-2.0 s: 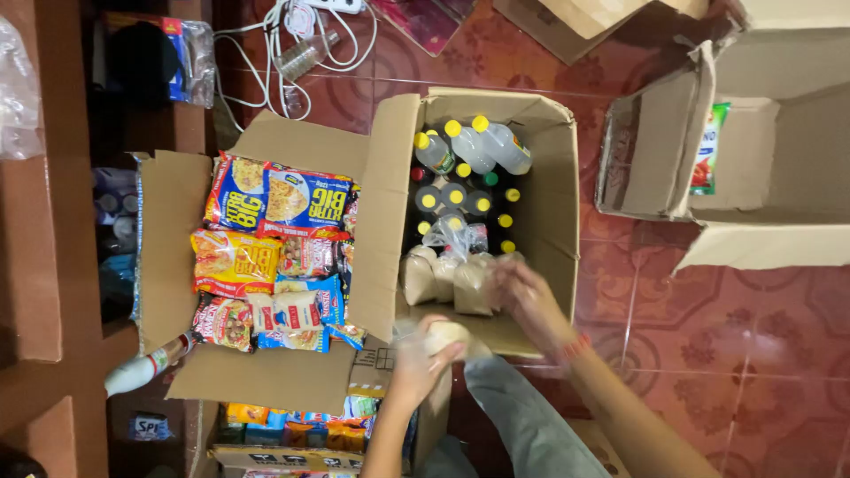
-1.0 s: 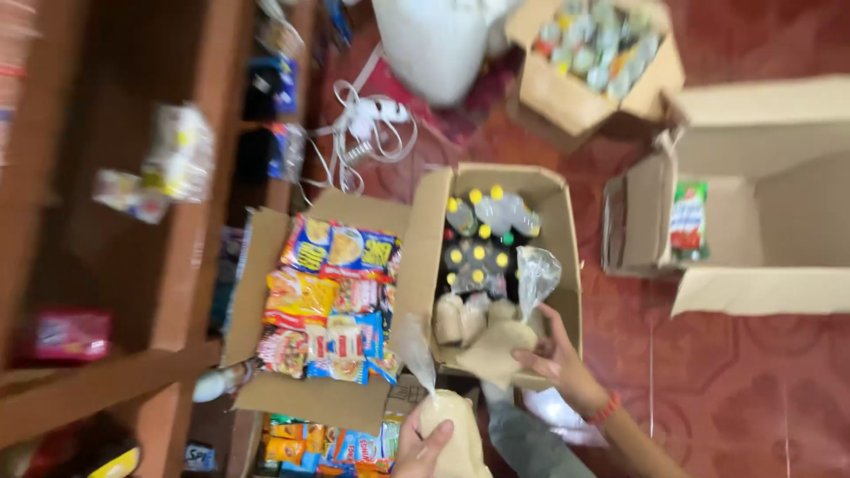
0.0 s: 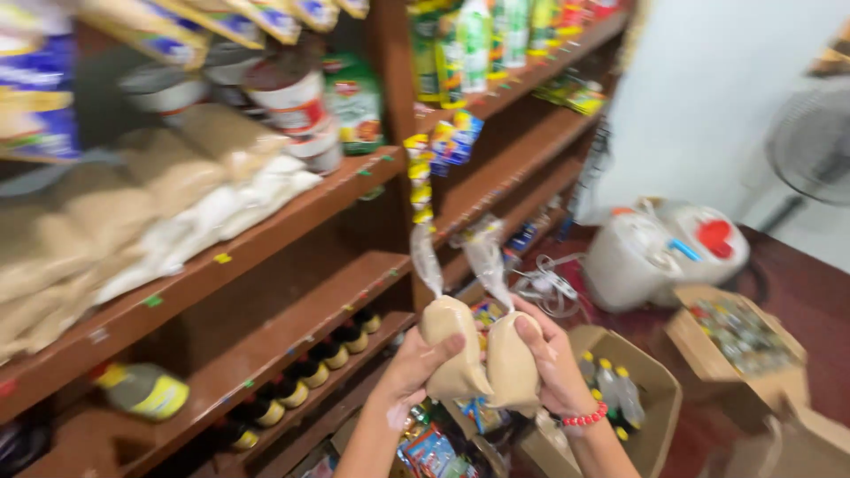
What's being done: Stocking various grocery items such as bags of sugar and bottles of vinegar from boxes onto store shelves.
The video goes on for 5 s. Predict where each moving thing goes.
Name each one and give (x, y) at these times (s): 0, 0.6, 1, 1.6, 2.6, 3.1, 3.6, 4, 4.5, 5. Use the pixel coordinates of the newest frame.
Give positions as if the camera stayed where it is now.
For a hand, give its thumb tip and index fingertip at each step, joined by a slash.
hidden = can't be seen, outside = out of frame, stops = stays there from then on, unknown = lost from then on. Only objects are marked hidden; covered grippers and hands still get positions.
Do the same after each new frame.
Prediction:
bag of brown sugar: (453, 348) (387, 377) (358, 377) (234, 395) outside outside (50, 469) (57, 429) (68, 295) (19, 265)
bag of brown sugar: (513, 361) (400, 334) (385, 329) (246, 341) outside outside outside stops
left hand: (458, 337)/(464, 317) (381, 391)/(385, 346) (347, 394)/(350, 353) (181, 406)/(192, 369) outside outside outside outside outside outside
right hand: (521, 319)/(506, 298) (381, 318)/(373, 291) (371, 340)/(361, 319) (233, 398)/(229, 349) outside outside outside outside/(16, 459) outside/(28, 287) outside

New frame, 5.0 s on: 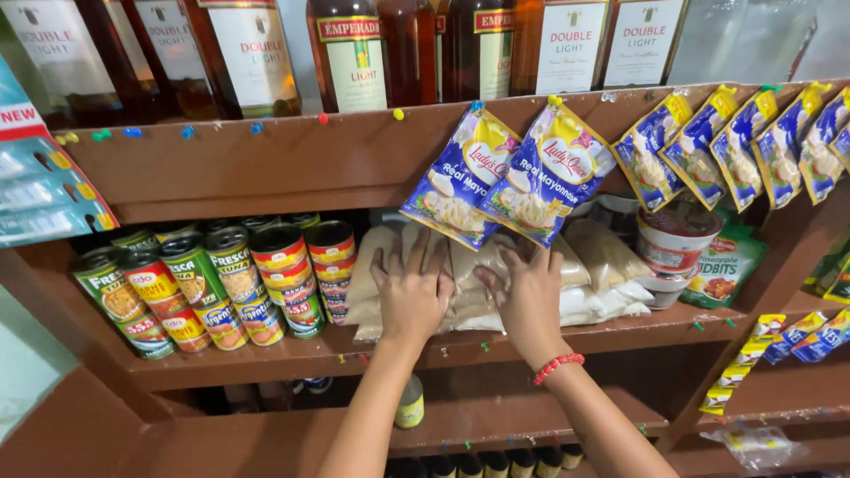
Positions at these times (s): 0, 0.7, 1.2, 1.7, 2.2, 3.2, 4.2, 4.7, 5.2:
left hand: (442, 276)/(439, 244) (439, 276)/(438, 244) (436, 289)/(435, 255) (437, 318)/(440, 283) outside outside outside outside outside
right hand: (479, 273)/(497, 244) (473, 279)/(477, 246) (482, 287)/(479, 256) (473, 319)/(473, 277) outside outside outside outside outside

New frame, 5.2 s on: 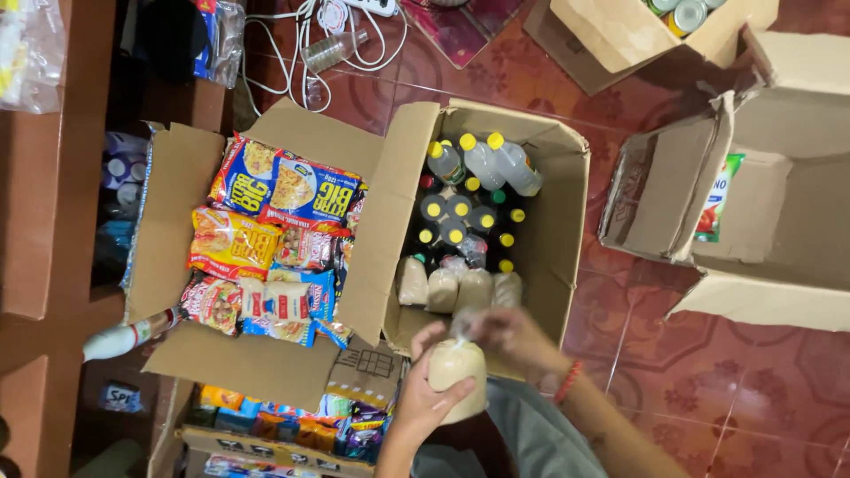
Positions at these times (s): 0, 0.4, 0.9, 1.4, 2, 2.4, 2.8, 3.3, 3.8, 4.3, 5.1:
bag of brown sugar: (457, 378) (423, 392) (419, 408) outside hidden hidden hidden hidden hidden hidden hidden
bag of brown sugar: (474, 291) (474, 291) (469, 304) outside hidden hidden hidden hidden hidden hidden hidden
left hand: (476, 381)/(463, 348) (413, 370)/(402, 352) (416, 390)/(408, 373) outside/(415, 472) unknown
right hand: (484, 340)/(474, 329) (474, 322)/(477, 295) (473, 314)/(488, 298) outside/(479, 435) outside unknown

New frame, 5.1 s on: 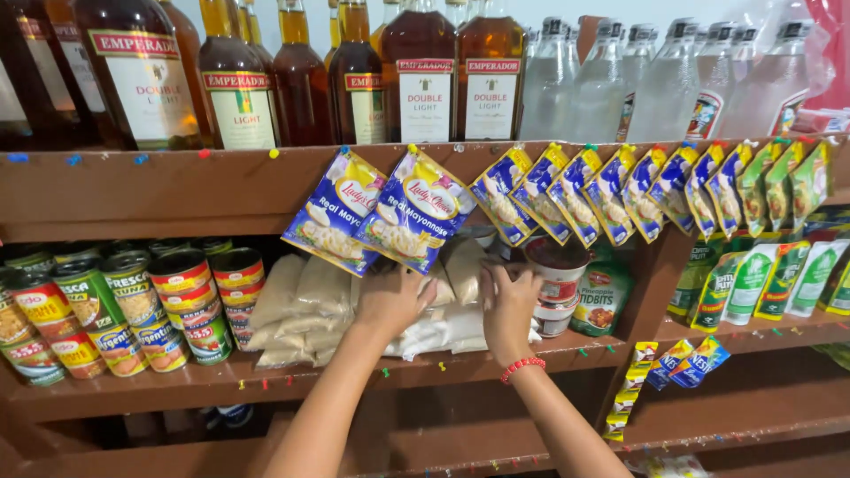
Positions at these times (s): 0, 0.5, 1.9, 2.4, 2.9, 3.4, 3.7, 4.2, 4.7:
left hand: (434, 283)/(421, 265) (433, 279)/(417, 269) (529, 398)/(542, 375) outside outside outside outside outside outside
right hand: (484, 274)/(486, 265) (449, 283)/(457, 256) (552, 382)/(557, 351) outside outside outside outside outside outside

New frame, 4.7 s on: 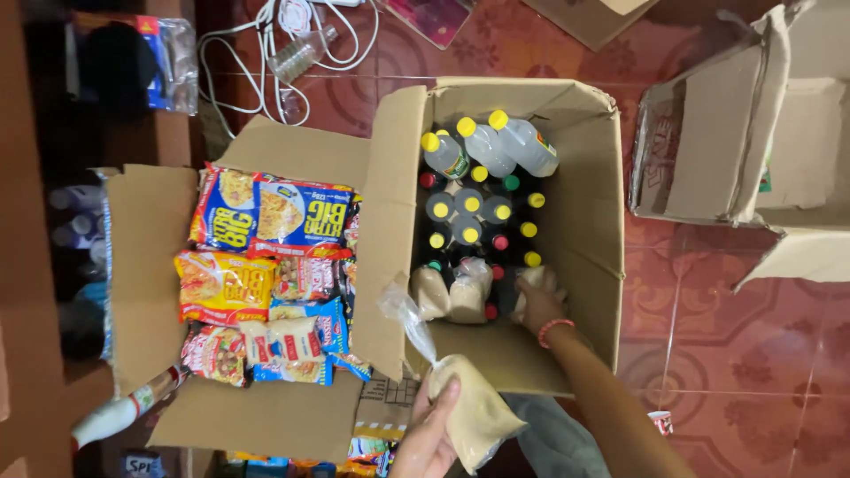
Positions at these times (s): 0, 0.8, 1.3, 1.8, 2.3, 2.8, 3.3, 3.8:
bag of brown sugar: (534, 289) outside hidden hidden hidden hidden hidden hidden

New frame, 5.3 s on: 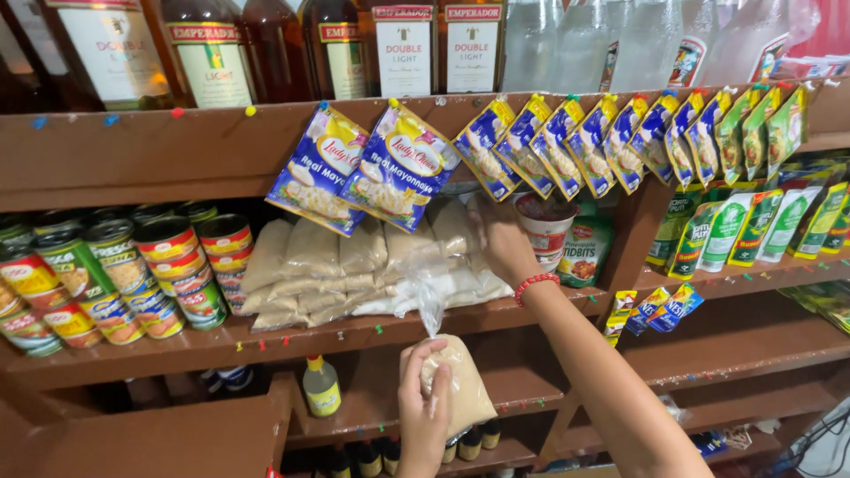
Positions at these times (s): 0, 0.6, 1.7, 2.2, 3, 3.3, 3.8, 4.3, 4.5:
bag of brown sugar: (454, 385) (471, 413) (265, 238) (273, 229) (267, 227) (265, 229) (265, 229) hidden hidden
left hand: (444, 365)/(442, 346) (469, 391)/(461, 375) (233, 238)/(245, 205) (267, 220)/(268, 204) (259, 219)/(261, 201) (235, 267)/(241, 244) (518, 426)/(531, 418) outside outside
right hand: (474, 213)/(477, 200) (462, 406)/(460, 365) (245, 249)/(255, 226) (293, 251)/(295, 251) (283, 248)/(283, 238) (301, 263)/(294, 247) (563, 435)/(561, 420) outside outside

